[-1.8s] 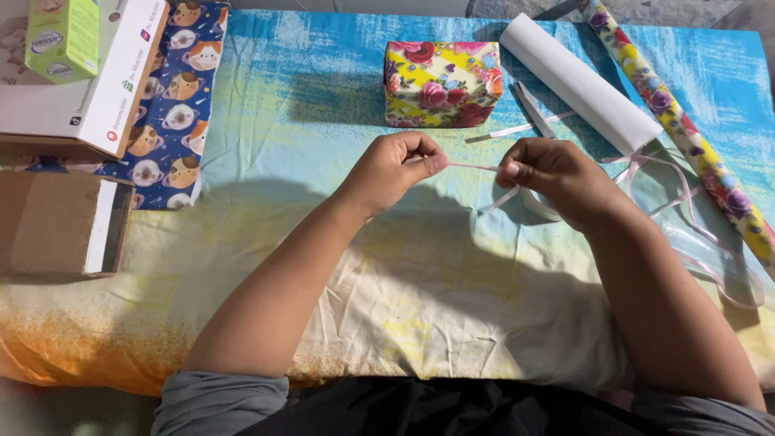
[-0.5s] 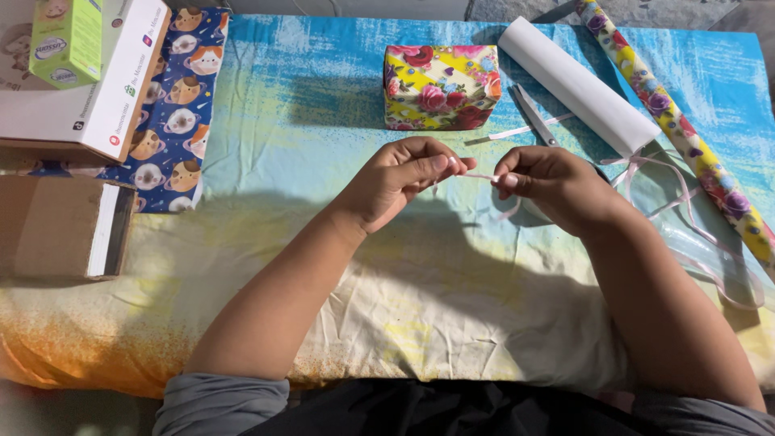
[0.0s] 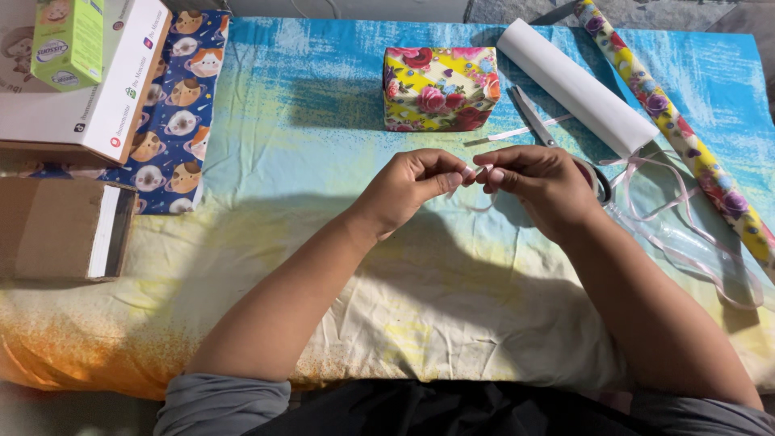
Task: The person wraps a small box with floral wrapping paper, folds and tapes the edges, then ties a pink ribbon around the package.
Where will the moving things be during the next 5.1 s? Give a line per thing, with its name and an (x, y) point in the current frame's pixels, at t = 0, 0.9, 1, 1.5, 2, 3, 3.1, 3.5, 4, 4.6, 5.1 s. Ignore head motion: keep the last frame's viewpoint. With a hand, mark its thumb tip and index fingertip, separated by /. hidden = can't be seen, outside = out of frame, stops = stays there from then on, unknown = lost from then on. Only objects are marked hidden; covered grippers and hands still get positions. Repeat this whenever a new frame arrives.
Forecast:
short pink ribbon: (476, 172) (471, 174) (472, 177) (468, 186) (470, 188) (467, 183) (467, 182) (457, 190) (462, 180) (466, 176) (469, 179)
left hand: (461, 179)/(470, 176) (462, 177)/(469, 180) (463, 180)/(469, 180) (464, 186)/(466, 182) (464, 186)/(454, 170) (459, 182)/(468, 156) (461, 184)/(466, 157) (454, 169)/(451, 190) (456, 171)/(452, 172) (460, 171)/(467, 154) (465, 177)/(460, 152)
right hand: (494, 175)/(482, 161) (482, 177)/(477, 168) (481, 179)/(472, 157) (474, 182)/(468, 176) (474, 176)/(478, 173) (472, 175)/(472, 172) (473, 174)/(473, 173) (470, 188)/(468, 182) (476, 180)/(475, 171) stops

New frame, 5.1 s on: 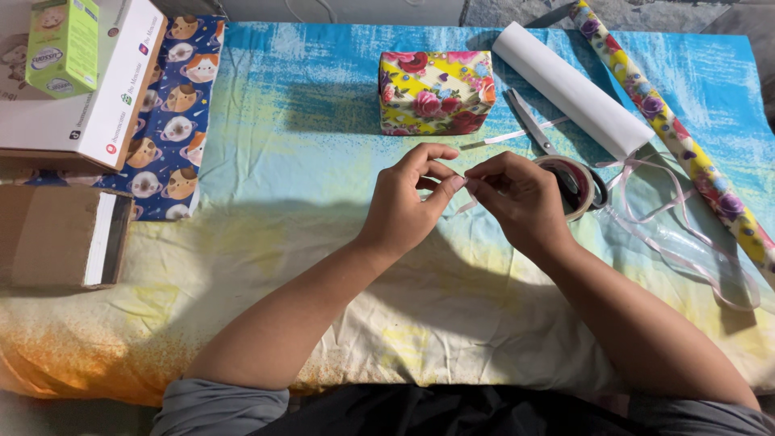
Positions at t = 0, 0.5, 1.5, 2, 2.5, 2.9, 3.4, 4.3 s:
left hand: (461, 181)/(456, 156) (460, 186)/(463, 182) (456, 181)/(452, 175) (462, 187)/(456, 184) (456, 174)/(456, 173) (450, 167)/(445, 167) (450, 166)/(443, 163) (457, 179)/(458, 175)
right hand: (471, 185)/(475, 180) (471, 189)/(478, 182) (474, 177)/(473, 181) (475, 173)/(474, 180) (476, 175)/(475, 182) (490, 163)/(486, 177) (489, 161)/(478, 177) (464, 186)/(465, 183)

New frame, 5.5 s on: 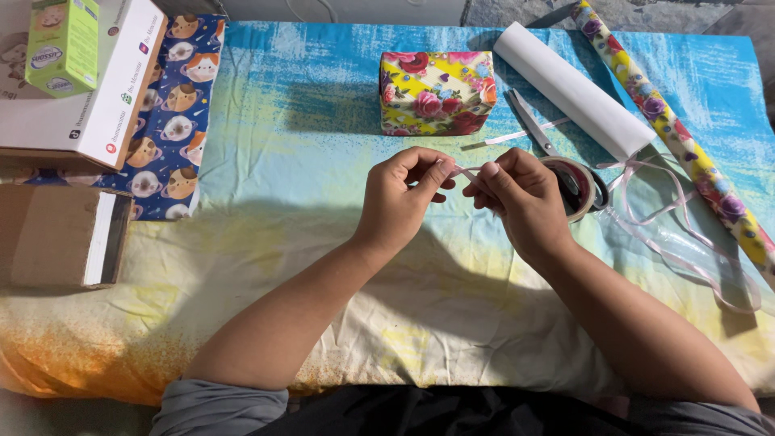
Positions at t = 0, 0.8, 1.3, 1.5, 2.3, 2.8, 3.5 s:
short pink ribbon: (465, 173) (461, 166) (461, 176) (461, 180) (458, 182) (460, 187) (473, 211)
left hand: (449, 163)/(451, 168) (457, 173)/(455, 157) (460, 180)/(460, 180) (458, 180)/(463, 177) (457, 180)/(444, 150) (460, 187)/(441, 145) (465, 210)/(455, 140)
right hand: (490, 165)/(490, 178) (489, 166)/(484, 180) (474, 180)/(469, 183) (472, 184)/(469, 190) (481, 173)/(475, 182) (474, 174)/(471, 180) (467, 186)/(468, 191)

